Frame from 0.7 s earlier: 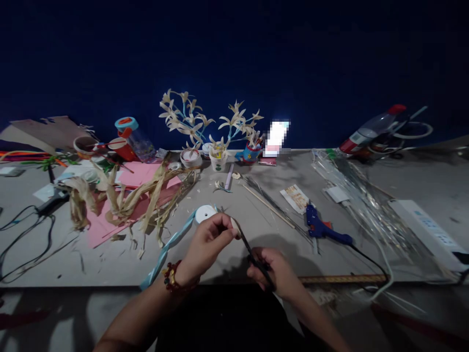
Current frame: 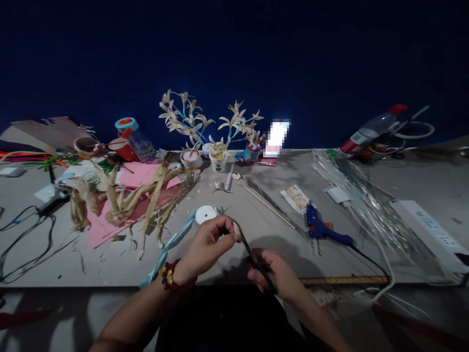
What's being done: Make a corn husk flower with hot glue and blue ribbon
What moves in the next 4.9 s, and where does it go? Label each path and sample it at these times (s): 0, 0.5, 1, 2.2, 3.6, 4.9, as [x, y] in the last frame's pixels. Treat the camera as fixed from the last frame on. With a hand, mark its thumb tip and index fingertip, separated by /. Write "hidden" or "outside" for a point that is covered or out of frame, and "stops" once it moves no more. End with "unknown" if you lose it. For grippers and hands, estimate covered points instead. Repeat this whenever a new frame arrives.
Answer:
black scissors: [252, 256] [251, 255] [251, 256] [259, 240] [250, 235] [250, 235]
small corn husk petal: [236, 230] [236, 231] [235, 231] [228, 230] [233, 241] [234, 242]
left hand: [243, 233]/[234, 238] [240, 234]/[231, 238] [241, 235]/[231, 240] [230, 232]/[225, 234] [228, 241]/[232, 245] [215, 241]/[221, 240]
right hand: [241, 274]/[259, 274] [243, 271]/[259, 274] [244, 271]/[258, 275] [273, 249]/[272, 244] [239, 243]/[239, 246] [240, 243]/[240, 250]

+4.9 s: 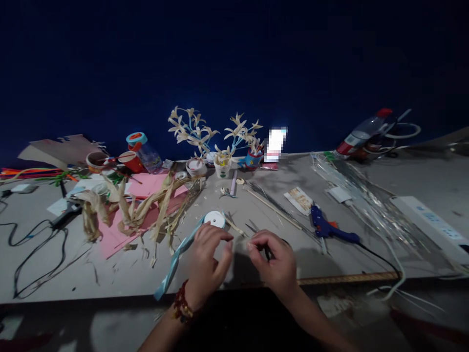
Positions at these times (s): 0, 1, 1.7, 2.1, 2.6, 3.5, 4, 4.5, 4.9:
small corn husk petal: [247, 242] [245, 244] [242, 240] [242, 240] [243, 239] [247, 238] [254, 233] [259, 233] [245, 238]
left hand: [229, 243]/[234, 241] [238, 251]/[247, 255] [237, 243]/[242, 251] [236, 242]/[241, 250] [235, 241]/[239, 250] [235, 242]/[239, 251] [230, 240]/[235, 248] [232, 242]/[237, 250] [234, 242]/[239, 250]
right hand: [252, 243]/[253, 250] [251, 244]/[249, 250] [252, 239]/[250, 244] [247, 242]/[245, 247] [245, 243]/[244, 244] [252, 240]/[251, 241] [262, 238]/[256, 230] [263, 233]/[260, 236] [253, 237]/[253, 242]

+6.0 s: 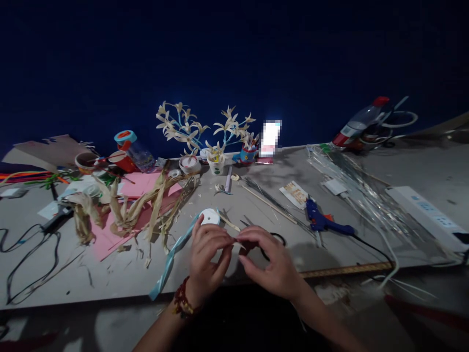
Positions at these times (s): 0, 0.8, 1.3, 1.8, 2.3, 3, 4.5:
small corn husk petal: [238, 244] [245, 234] [248, 236] [251, 231] [244, 237] [238, 238] [233, 177]
left hand: [228, 244]/[235, 244] [218, 235]/[223, 235] [222, 237]/[228, 243] [222, 236]/[228, 238] [235, 238]/[239, 244] [233, 239]/[235, 245] [225, 254]/[232, 250]
right hand: [244, 254]/[238, 241] [252, 237]/[250, 240] [252, 235]/[249, 239] [256, 232]/[255, 236] [246, 237]/[242, 238] [242, 238]/[239, 240] [228, 182]/[229, 180]

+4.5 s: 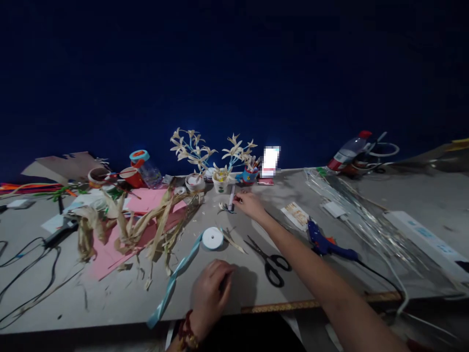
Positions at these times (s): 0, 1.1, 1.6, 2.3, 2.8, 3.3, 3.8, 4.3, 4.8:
black scissors: [265, 258] [265, 258] [265, 258] [265, 258] [270, 260] [261, 268] [250, 266] [252, 268] [253, 270]
pale corn husk strip: [234, 244] [234, 244] [237, 242] [235, 244] [229, 238] [225, 230] [229, 232] stops
left hand: [229, 276]/[237, 272] [204, 256]/[209, 237] [214, 258]/[219, 258] [242, 259]/[240, 265] [236, 255]/[234, 258] [233, 247]/[230, 250] [239, 246]/[236, 250] [241, 248]/[239, 253] [239, 249]/[239, 255]
right hand: [233, 201]/[233, 199] [241, 263]/[235, 255] [249, 248]/[243, 250] [256, 257]/[256, 259] [280, 270]/[279, 266] [264, 279]/[257, 276] [253, 288]/[250, 283] [252, 288]/[253, 289] [253, 294]/[260, 293]

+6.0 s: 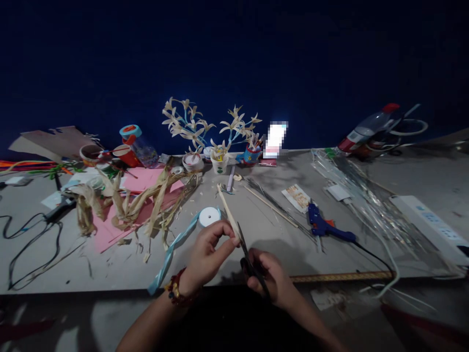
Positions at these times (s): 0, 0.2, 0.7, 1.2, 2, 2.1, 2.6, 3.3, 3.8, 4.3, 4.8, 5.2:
black scissors: [247, 257] [247, 258] [247, 257] [248, 256] [250, 257] [250, 257] [253, 257] [263, 250] [267, 222] [266, 226] [254, 244] [253, 252]
pale corn husk strip: [229, 214] [229, 214] [229, 216] [230, 216] [233, 218] [235, 219] [238, 221] [248, 233] [252, 240] [243, 236] [235, 230] [238, 229]
left hand: [238, 238]/[235, 244] [238, 238]/[235, 244] [238, 239]/[235, 244] [238, 237]/[233, 244] [240, 242]/[235, 247] [240, 242]/[235, 249] [242, 245]/[235, 251] [253, 239]/[245, 243] [252, 249]/[246, 252] [236, 225]/[236, 230] [235, 229]/[233, 233] [239, 232]/[237, 238]
right hand: [250, 282]/[251, 274] [250, 282]/[253, 275] [250, 280]/[254, 274] [251, 281]/[259, 274] [255, 280]/[258, 276] [254, 280]/[259, 276] [256, 281]/[263, 275] [259, 262]/[271, 265] [251, 241]/[255, 231] [247, 238]/[253, 229] [248, 256]/[256, 254] [247, 272]/[261, 265]

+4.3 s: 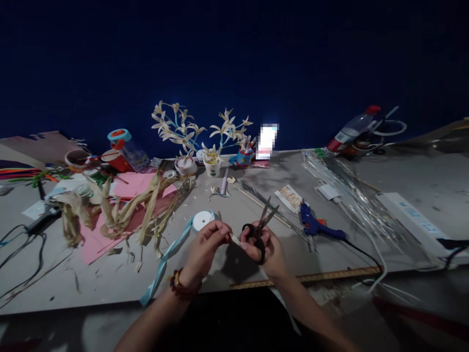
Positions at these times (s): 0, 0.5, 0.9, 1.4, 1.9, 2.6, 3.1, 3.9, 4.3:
black scissors: [259, 229] [247, 248] [247, 256] [246, 256] [248, 257] [248, 259] [253, 257] [258, 266] [261, 258]
pale corn husk strip: [236, 241] [228, 235] [231, 234] [231, 235] [231, 236] [230, 240] [229, 239] [233, 249] [232, 249]
left hand: [229, 230]/[229, 235] [228, 234]/[225, 238] [232, 236]/[230, 243] [232, 236]/[229, 243] [232, 237]/[228, 244] [233, 239]/[228, 247] [232, 239]/[227, 246] [235, 252]/[230, 257] [234, 252]/[228, 256]
right hand: [240, 242]/[247, 233] [241, 260]/[250, 258] [241, 277]/[255, 269] [242, 277]/[255, 271] [245, 277]/[257, 271] [252, 278]/[255, 275] [248, 272]/[263, 270] [258, 286]/[270, 273] [257, 273]/[277, 264]

